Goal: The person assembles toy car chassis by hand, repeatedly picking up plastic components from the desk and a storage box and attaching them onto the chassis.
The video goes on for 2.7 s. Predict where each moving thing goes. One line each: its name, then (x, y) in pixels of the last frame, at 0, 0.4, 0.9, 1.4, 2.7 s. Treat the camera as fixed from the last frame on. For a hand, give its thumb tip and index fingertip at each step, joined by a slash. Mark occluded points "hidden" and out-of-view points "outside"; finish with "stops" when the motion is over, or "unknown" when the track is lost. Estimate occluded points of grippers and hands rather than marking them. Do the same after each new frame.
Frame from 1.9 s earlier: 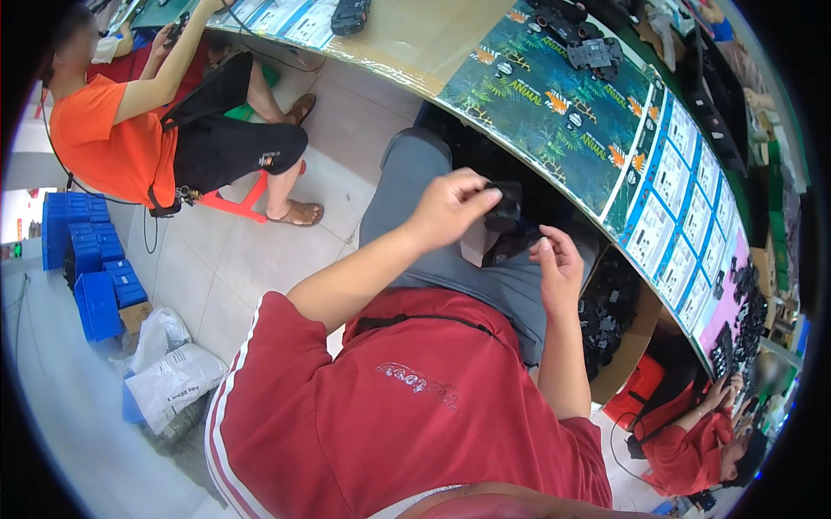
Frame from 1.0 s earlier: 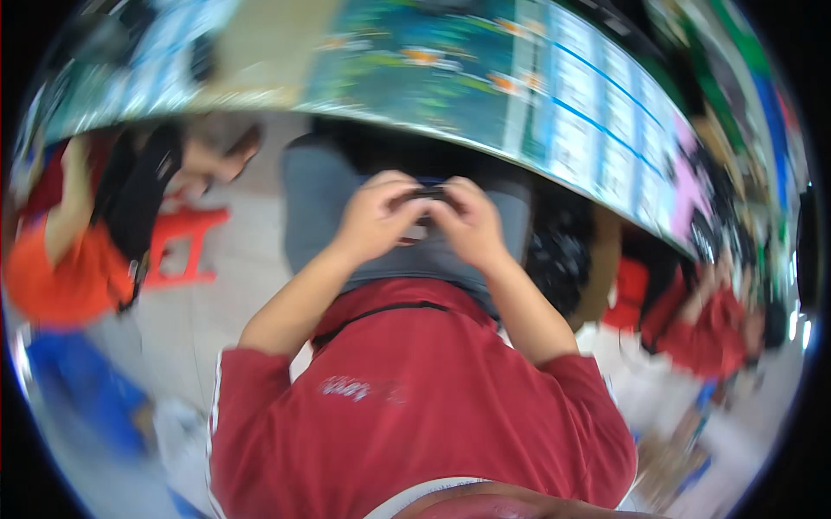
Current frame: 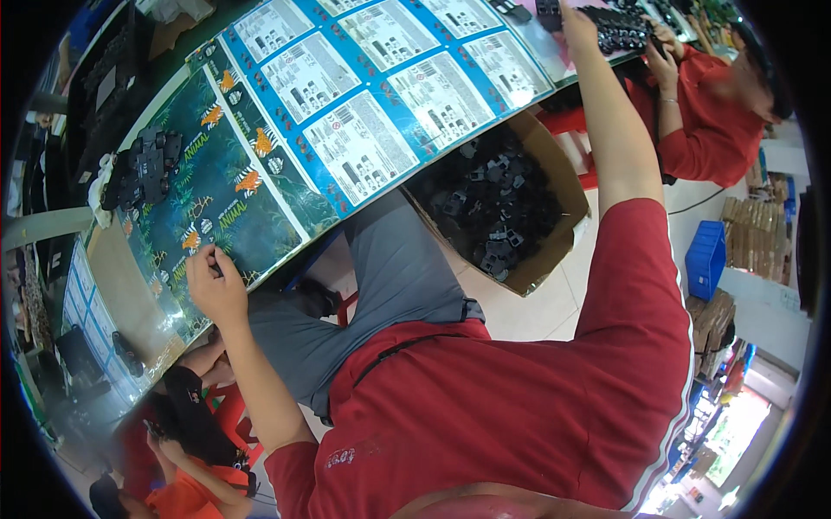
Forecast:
left hand: (220, 247)/(217, 242) (221, 245)/(218, 241) (227, 240)/(221, 238) (282, 496)/(248, 492) (260, 328)/(255, 321)
right hand: (567, 4)/(565, 13) (560, 4)/(573, 6) (505, 50)/(517, 40) (489, 82)/(495, 64) (226, 391)/(218, 370)

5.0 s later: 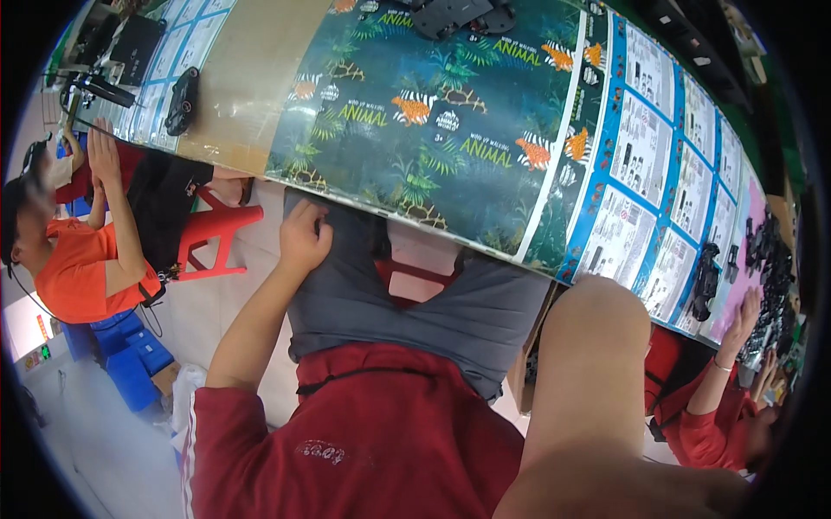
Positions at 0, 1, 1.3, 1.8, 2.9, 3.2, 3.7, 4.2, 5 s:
black toy car chassis: (452, 12) (442, 15) (445, 19) outside (592, 195) (712, 275) (710, 261) (713, 261) (559, 278)
black toy car body: (705, 282) (705, 282) (705, 282) (705, 282) (705, 282) (705, 282) (701, 268) (703, 266) (543, 282)
left hand: (322, 224)/(326, 216) (323, 224)/(326, 216) (324, 221)/(327, 214) (325, 221)/(328, 214) (328, 220)/(331, 211) (330, 214)/(333, 207) (347, 219)/(349, 212) (336, 217)/(337, 210) (399, 285)/(418, 264)
right hand: outside (480, 11)/outside (478, 31)/outside (536, 14)/outside (588, 236)/(618, 212) (694, 297)/(716, 293) (703, 285)/(722, 280) (704, 281)/(725, 281) (538, 323)/(591, 300)

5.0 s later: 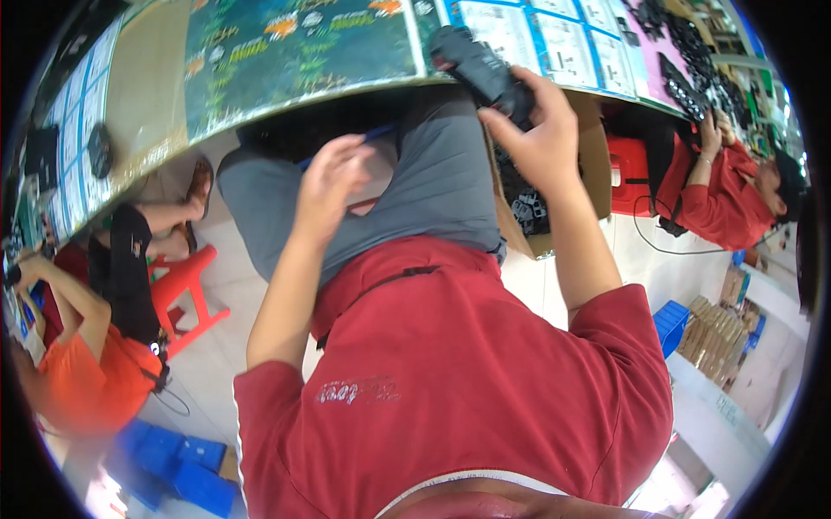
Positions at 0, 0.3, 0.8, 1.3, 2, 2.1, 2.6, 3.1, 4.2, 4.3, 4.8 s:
black toy car chassis: (483, 74) (337, 153) (310, 187) (316, 197) (202, 192) (172, 199) (85, 186) (85, 177) stops
black toy car body: (473, 86) (335, 165) (313, 197) (318, 207) (241, 165) hidden hidden hidden hidden hidden hidden
black toy car chassis: hidden hidden hidden hidden hidden hidden hidden hidden outside outside (466, 26)
left hand: (353, 160)/(361, 141) (350, 153)/(364, 140) (322, 190)/(334, 172) (329, 204)/(336, 179) (203, 195)/(205, 171) (178, 203)/(174, 182) (84, 186)/(86, 182) (96, 190)/(84, 203) (247, 171)/(241, 171) (244, 172)/(239, 172) (254, 162)/(249, 162)
right hand: (491, 112)/(519, 71) (385, 202)/(386, 144) (359, 200)/(351, 169) (360, 210)/(353, 175) (434, 39)/(446, 48) (449, 31)/(460, 40) (449, 37)/(457, 43) (447, 40)/(455, 44) outside outside (447, 49)/(481, 23)

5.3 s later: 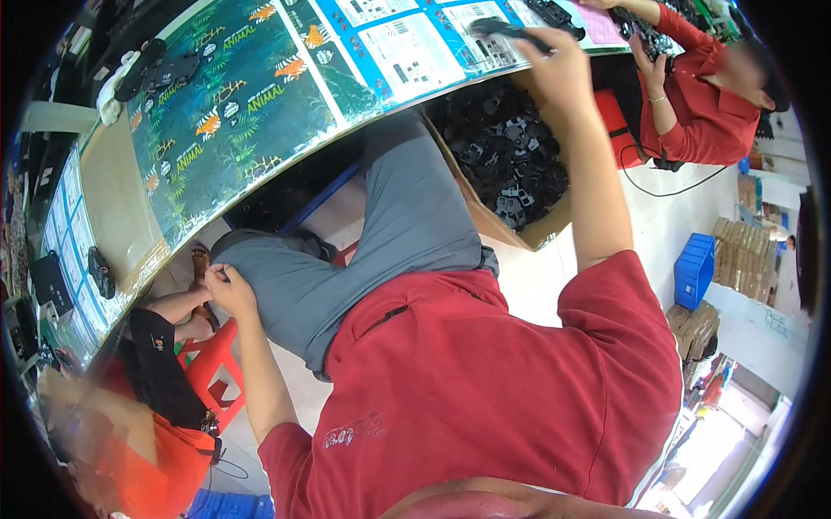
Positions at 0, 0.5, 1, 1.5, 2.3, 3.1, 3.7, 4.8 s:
black toy car chassis: (510, 32) (564, 19) (570, 23) (565, 17) (350, 201) (302, 245) (287, 251) (129, 324)
black toy car body: (556, 16) (556, 16) (565, 27) (561, 24) (345, 222) (302, 266) (287, 269) hidden
left hand: (228, 265)/(224, 267) (236, 247)/(230, 248) (236, 246)/(230, 248) (235, 250)/(228, 250) (364, 216)/(350, 170) (328, 263)/(299, 205) (310, 249)/(308, 219) (134, 317)/(134, 310)
right hand: (518, 42)/(527, 31) (567, 25)/(579, 15) (563, 27)/(579, 16) (561, 28)/(578, 16) (389, 227)/(382, 177) (351, 264)/(324, 222) (335, 270)/(317, 223) (335, 83)/(332, 69)

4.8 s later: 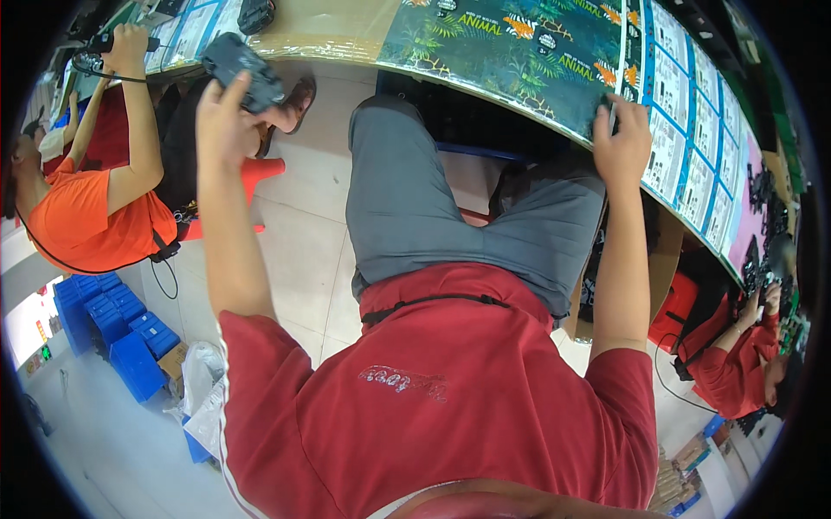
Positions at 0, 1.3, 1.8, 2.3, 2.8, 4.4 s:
black toy car chassis: (243, 71) (223, 18) (223, 18) (223, 18) hidden hidden
black toy car chassis: hidden hidden (615, 100) (676, 137) hidden (727, 221)
left hand: (246, 72)/(249, 67) (387, 140)/(381, 131) (381, 137)/(375, 134) (409, 132)/(403, 127) (371, 129)/(366, 128) (396, 129)/(390, 124)
right hand: (609, 109)/(615, 98) outside (633, 122)/(638, 87) (678, 124)/(698, 145) (696, 123)/(710, 143) (723, 220)/(736, 221)

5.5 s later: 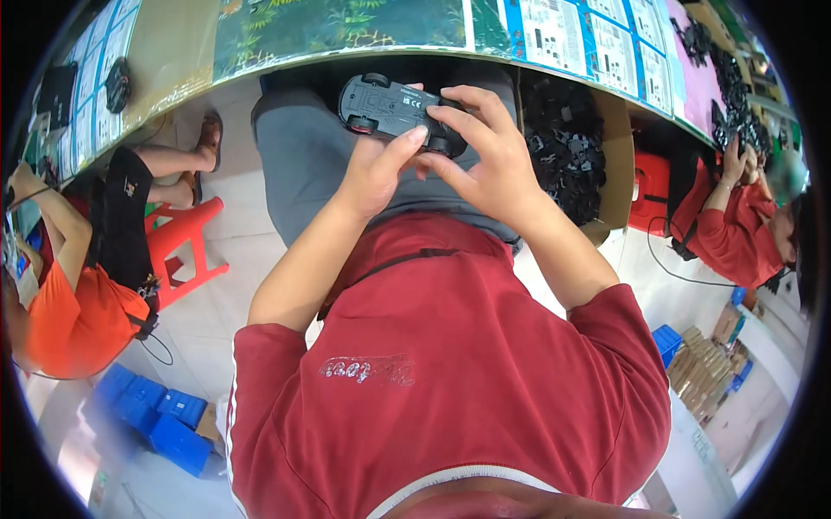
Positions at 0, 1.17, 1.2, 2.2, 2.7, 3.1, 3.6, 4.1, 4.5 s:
black toy car chassis: (400, 112) (311, 132) (311, 131) (149, 72) (137, 74) (109, 80) (111, 68) stops
black toy car body: (387, 131) (323, 142) (323, 143) hidden hidden hidden hidden hidden hidden
left hand: (419, 129)/(420, 91) (337, 128)/(351, 121) (339, 127)/(352, 121) (159, 62)/(167, 72) (164, 70)/(135, 88) (131, 78)/(105, 101) (202, 8)/(191, 6) stops
right hand: (430, 160)/(436, 111) (382, 142)/(378, 114) (382, 140)/(378, 114) (462, 22)/(465, 23) (464, 24)/(466, 24) (460, 24)/(462, 23) outside outside outside

